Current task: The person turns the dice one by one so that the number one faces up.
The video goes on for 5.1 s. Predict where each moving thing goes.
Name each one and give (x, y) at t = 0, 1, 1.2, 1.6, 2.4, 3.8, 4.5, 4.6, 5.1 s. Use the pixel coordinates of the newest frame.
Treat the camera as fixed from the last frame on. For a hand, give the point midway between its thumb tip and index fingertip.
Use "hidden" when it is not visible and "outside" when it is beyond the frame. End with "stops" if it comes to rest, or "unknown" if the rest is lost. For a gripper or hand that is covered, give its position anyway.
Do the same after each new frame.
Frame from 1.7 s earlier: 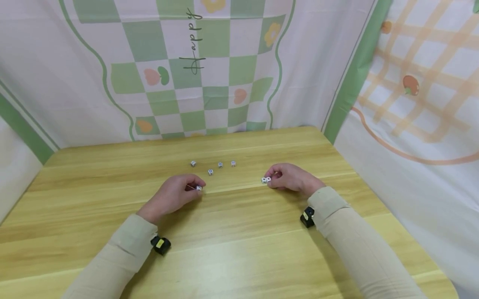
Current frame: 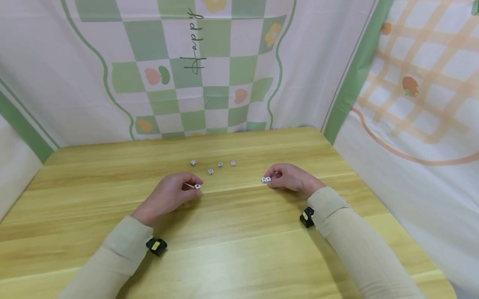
small white die: (198, 187) (177, 182) (170, 181) (160, 180) (155, 188) stops
left hand: (212, 189) (190, 184) (183, 182) (173, 181) (167, 189) (168, 193) stops

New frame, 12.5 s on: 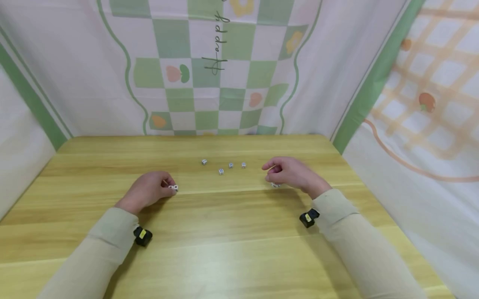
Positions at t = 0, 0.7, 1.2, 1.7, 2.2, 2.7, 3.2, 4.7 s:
small white die: (222, 171) (222, 171) (222, 171) (221, 172) (220, 175) (221, 179) (228, 180) (227, 179)
right hand: (275, 174) (240, 172) (231, 172) (227, 173) (227, 177) (227, 179) (234, 181) (234, 181)

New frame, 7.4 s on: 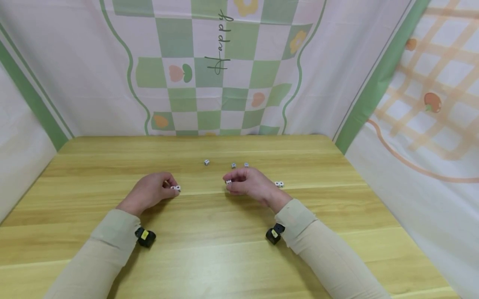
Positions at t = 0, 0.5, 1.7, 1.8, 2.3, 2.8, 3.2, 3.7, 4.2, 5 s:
small white die: (228, 183) (229, 183) (231, 184) (231, 184) (239, 186) (249, 189) (258, 189) (276, 186) (288, 180) (288, 183)
right hand: (236, 184) (236, 185) (238, 186) (239, 186) (246, 189) (255, 192) (265, 192) (284, 190) (297, 185) (296, 187)

